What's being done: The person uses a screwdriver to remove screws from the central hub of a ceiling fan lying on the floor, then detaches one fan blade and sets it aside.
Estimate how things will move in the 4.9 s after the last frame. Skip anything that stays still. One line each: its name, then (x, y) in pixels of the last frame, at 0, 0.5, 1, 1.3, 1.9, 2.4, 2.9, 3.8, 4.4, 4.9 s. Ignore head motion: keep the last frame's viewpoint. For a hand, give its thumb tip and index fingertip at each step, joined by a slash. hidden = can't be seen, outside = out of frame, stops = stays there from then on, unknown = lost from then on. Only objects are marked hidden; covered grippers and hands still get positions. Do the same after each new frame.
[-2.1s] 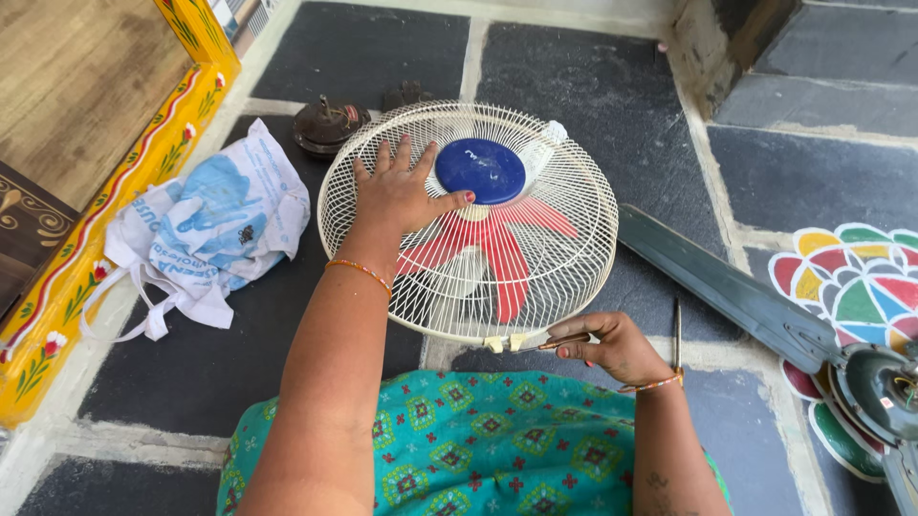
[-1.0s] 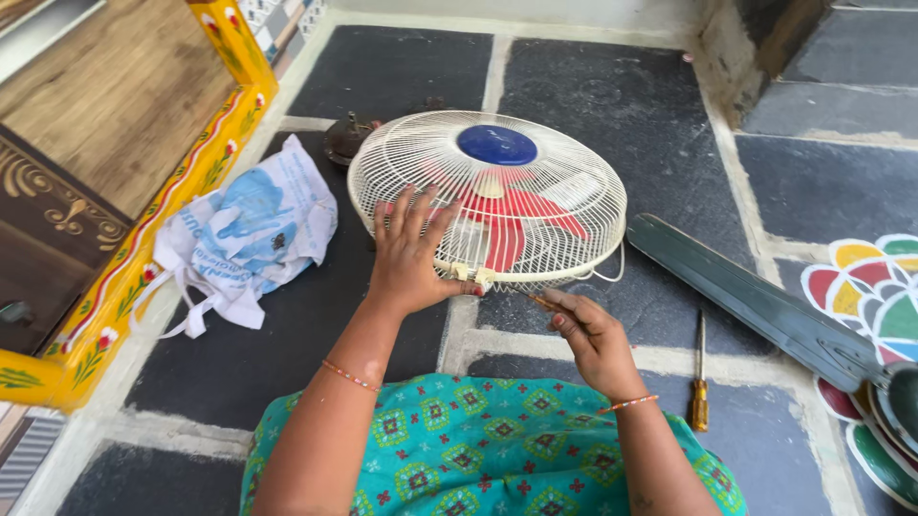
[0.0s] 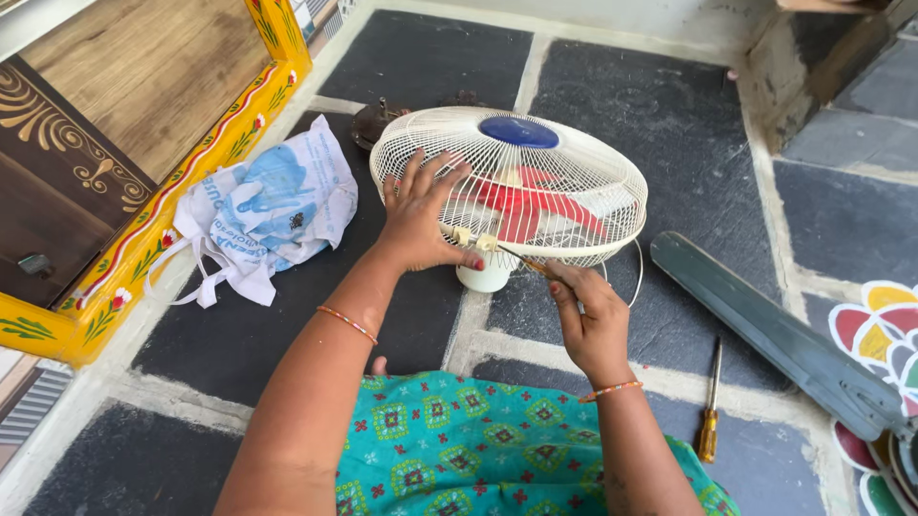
small brown-handled screwdriver: (536, 267) (534, 270) (531, 268) (526, 267) (532, 267) (535, 269) (543, 276) (543, 275) (543, 279) (535, 288)
left hand: (480, 273)/(465, 168) (480, 254)/(471, 171) (481, 255)/(470, 173) (482, 257)/(470, 174) (492, 260)/(478, 174) (495, 261)/(482, 175) (486, 284)/(488, 178) (491, 277)/(490, 178) (494, 282)/(491, 183) (497, 284)/(492, 184)
right hand: (554, 284)/(553, 266) (547, 286)/(547, 268) (543, 286)/(542, 268) (539, 285)/(536, 267) (547, 280)/(549, 267) (556, 273)/(548, 279) (543, 283)/(559, 278) (549, 275)/(551, 283) (540, 285)/(551, 279) (549, 280)/(537, 304)

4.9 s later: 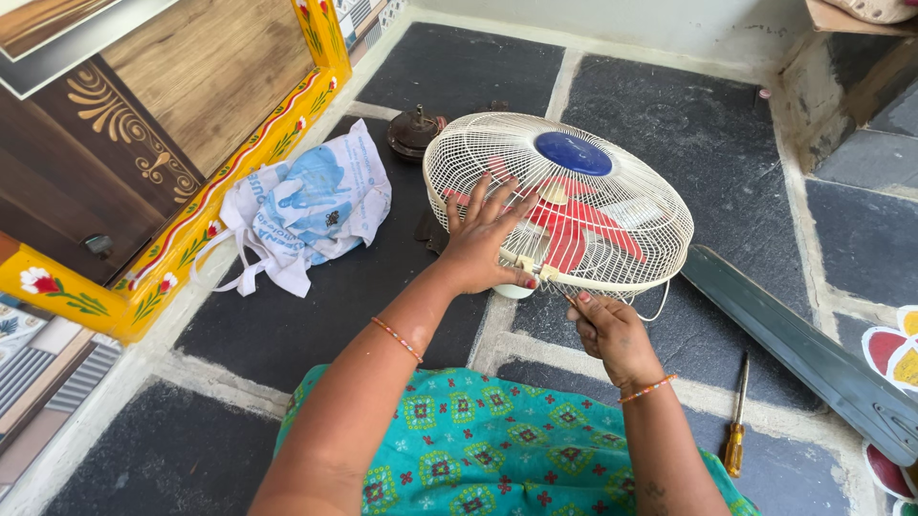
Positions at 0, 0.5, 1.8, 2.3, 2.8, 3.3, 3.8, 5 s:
white table fan with red blades: (558, 205) (555, 207) (554, 206) (551, 201) (544, 204) (553, 202) (557, 215) (519, 178)
small brown-handled screwdriver: (572, 301) (575, 296) (588, 295) (580, 292) (585, 297) (583, 299) (697, 269) (732, 284)
left hand: (535, 294)/(536, 196) (530, 298)/(537, 200) (541, 293)/(542, 202) (543, 294)/(544, 201) (545, 292)/(543, 202) (541, 288)/(541, 201) (558, 310)/(547, 225) (453, 180)/(436, 147)
right hand: (587, 294)/(572, 317) (574, 307)/(589, 301) (582, 301)/(597, 293) (579, 298)/(590, 294) (581, 303)/(584, 298) (579, 300)/(573, 311) (696, 277)/(681, 279) (726, 288)/(708, 286)

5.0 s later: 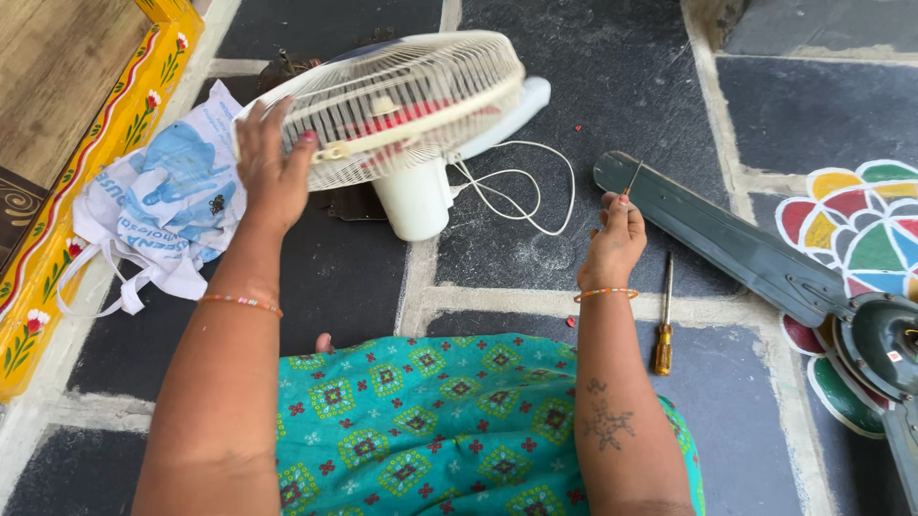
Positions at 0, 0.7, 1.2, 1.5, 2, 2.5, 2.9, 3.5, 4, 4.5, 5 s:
white table fan with red blades: (390, 122) (346, 106) (344, 86) (318, 80) (335, 73) (391, 63) (405, 65) (401, 73) (381, 81) (385, 62) (367, 79)
small brown-handled screwdriver: (627, 192) (624, 181) (626, 172) (628, 170) (625, 171) (621, 170) (614, 170) (602, 171) (590, 180) stops
left hand: (312, 139)/(286, 104) (308, 125)/(232, 97) (296, 55)/(227, 27) (273, 24)/(206, 4) (287, 7)/outside (407, 13)/outside (452, 57)/outside (476, 106)/(432, 41) (454, 82)/(409, 32) (445, 72)/(414, 22) (398, 227)/(359, 168)
right hand: (622, 197)/(606, 198) (618, 188)/(602, 190) (620, 179)/(603, 180) (623, 176)/(606, 177) (620, 178)/(604, 179) (616, 178)/(601, 179) (609, 180)/(594, 183) (600, 183)/(589, 188) (589, 192)/(579, 196) (584, 189)/(572, 190) (584, 193)/(572, 192)

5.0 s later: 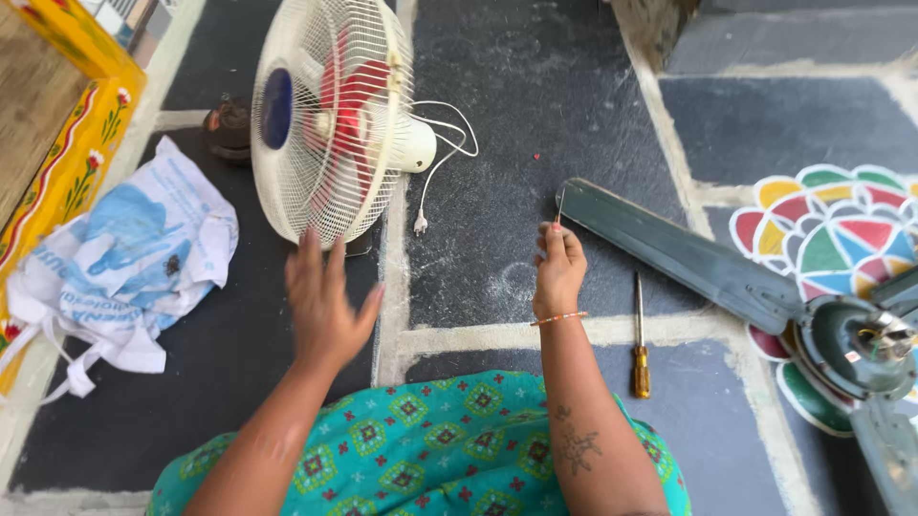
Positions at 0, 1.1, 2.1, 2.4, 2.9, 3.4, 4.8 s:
small brown-handled screwdriver: (558, 216) (418, 349) (167, 290) stops
dark green three-blade ceiling fan: (853, 344) (853, 344) (853, 344) (853, 344) (856, 324) (857, 309) (825, 300)
left hand: (381, 288)/(336, 237) (290, 349)/(267, 319) (220, 341)/(185, 324) (260, 344)/(233, 318) (347, 364)/(329, 336) (471, 353)/(466, 329) outside
right hand: (554, 229)/(543, 229) (408, 332)/(415, 337) (456, 304)/(469, 282) (806, 424)/(837, 414) outside outside (844, 461)/(813, 460)

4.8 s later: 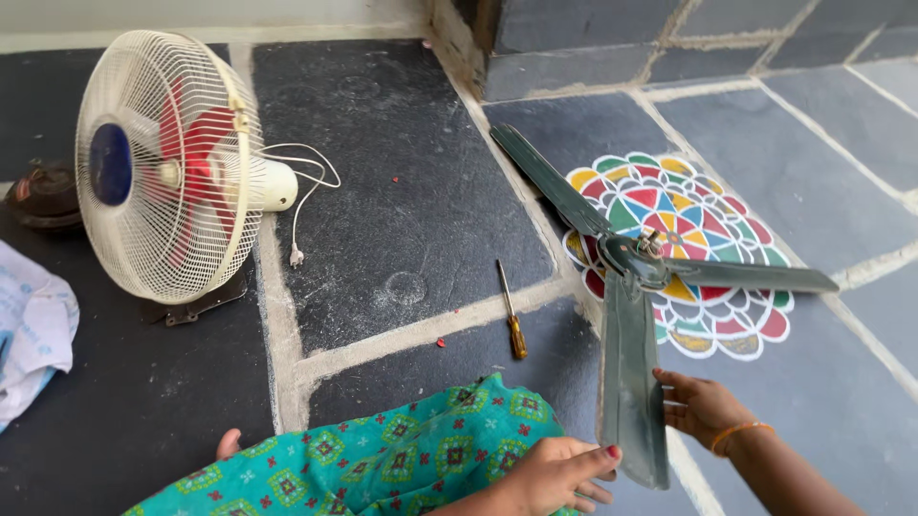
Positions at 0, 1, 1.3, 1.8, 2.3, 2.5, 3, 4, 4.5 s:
dark green three-blade ceiling fan: (635, 261) (600, 275) (550, 274) (441, 251) (429, 248) (427, 248) (432, 250) stops
left hand: (608, 452)/(612, 463) (562, 393)/(559, 404) (429, 391)/(441, 391) (199, 394)/(221, 399) (156, 371)/(143, 401) (152, 370)/(135, 393) (157, 379)/(120, 370) (257, 337)/(243, 322) (293, 333)/(280, 321)
right hand: (666, 374)/(649, 380) (615, 339)/(609, 335) (544, 335)/(546, 338) (387, 329)/(387, 331) (353, 342)/(360, 334) (410, 337)/(408, 328) (614, 354)/(601, 339) (713, 411)/(729, 382) (488, 316)/(494, 299)

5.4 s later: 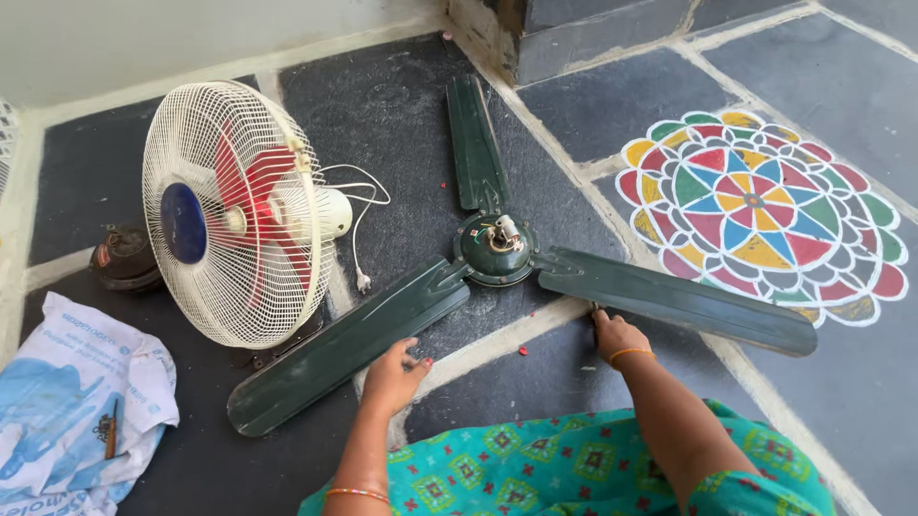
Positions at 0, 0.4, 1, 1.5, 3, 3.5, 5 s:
dark green three-blade ceiling fan: (496, 248) (496, 248) (496, 248) (502, 240) (513, 305) (498, 303) (498, 303)
long yellow-handled screwdriver: (595, 311) (592, 326) (519, 351) (444, 363) (440, 344) (435, 344) (574, 291)
left hand: (431, 363)/(414, 340) (436, 371)/(422, 346) (467, 397)/(441, 332) (470, 361)/(451, 369) (463, 342)/(447, 355) (458, 347)/(440, 355) (428, 400)/(398, 330)
right hand: (603, 330)/(598, 317) (580, 354)/(584, 345) (491, 380)/(494, 373) (479, 270)/(498, 284) (500, 283)/(528, 288) (462, 346)/(464, 308) (579, 270)/(598, 271)

